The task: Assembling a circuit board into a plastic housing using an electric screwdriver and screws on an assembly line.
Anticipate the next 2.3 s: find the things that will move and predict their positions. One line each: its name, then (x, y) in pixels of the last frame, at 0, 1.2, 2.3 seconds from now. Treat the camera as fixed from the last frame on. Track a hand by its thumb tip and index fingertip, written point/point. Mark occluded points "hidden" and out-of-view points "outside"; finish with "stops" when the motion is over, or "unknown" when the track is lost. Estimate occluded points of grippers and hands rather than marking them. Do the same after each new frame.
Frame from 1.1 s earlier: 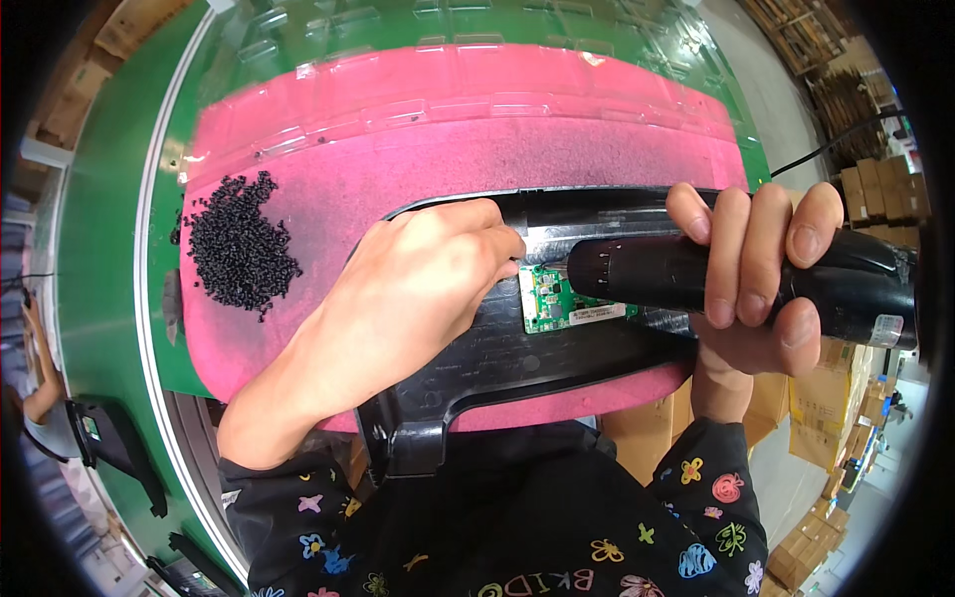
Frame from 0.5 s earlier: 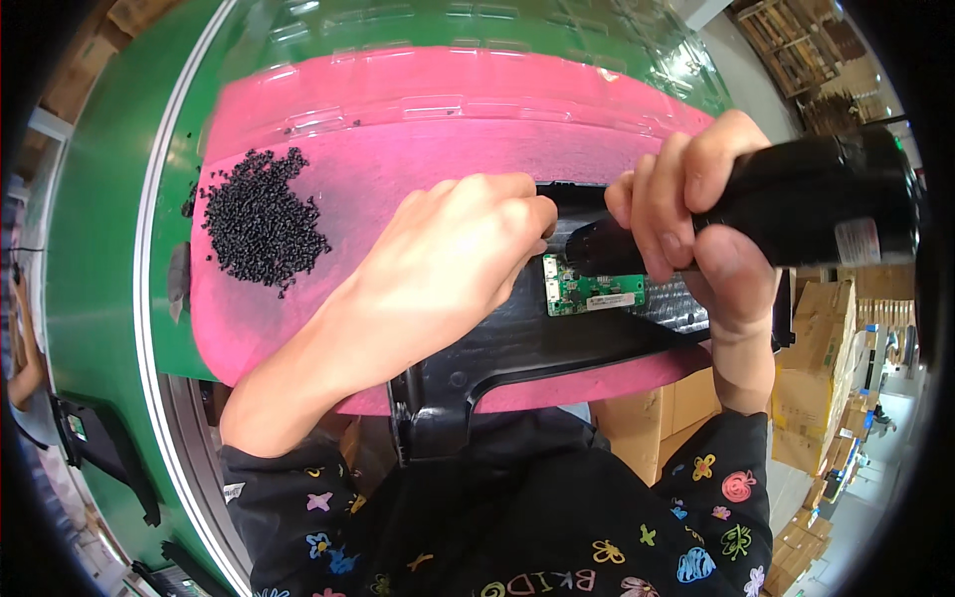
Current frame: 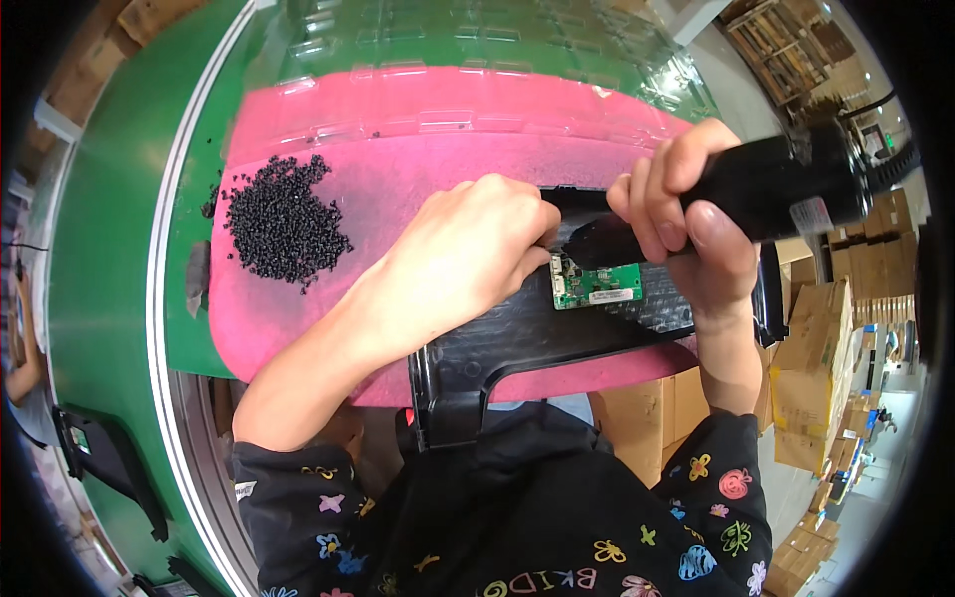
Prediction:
black electric screwdriver: (727, 201) (804, 219) (795, 263)
left hand: (537, 250)/(536, 233) (544, 221)/(545, 209) (560, 270)/(569, 249)
right hand: (684, 211)/(684, 160) (757, 207)/(752, 186) (850, 282)/(820, 228)

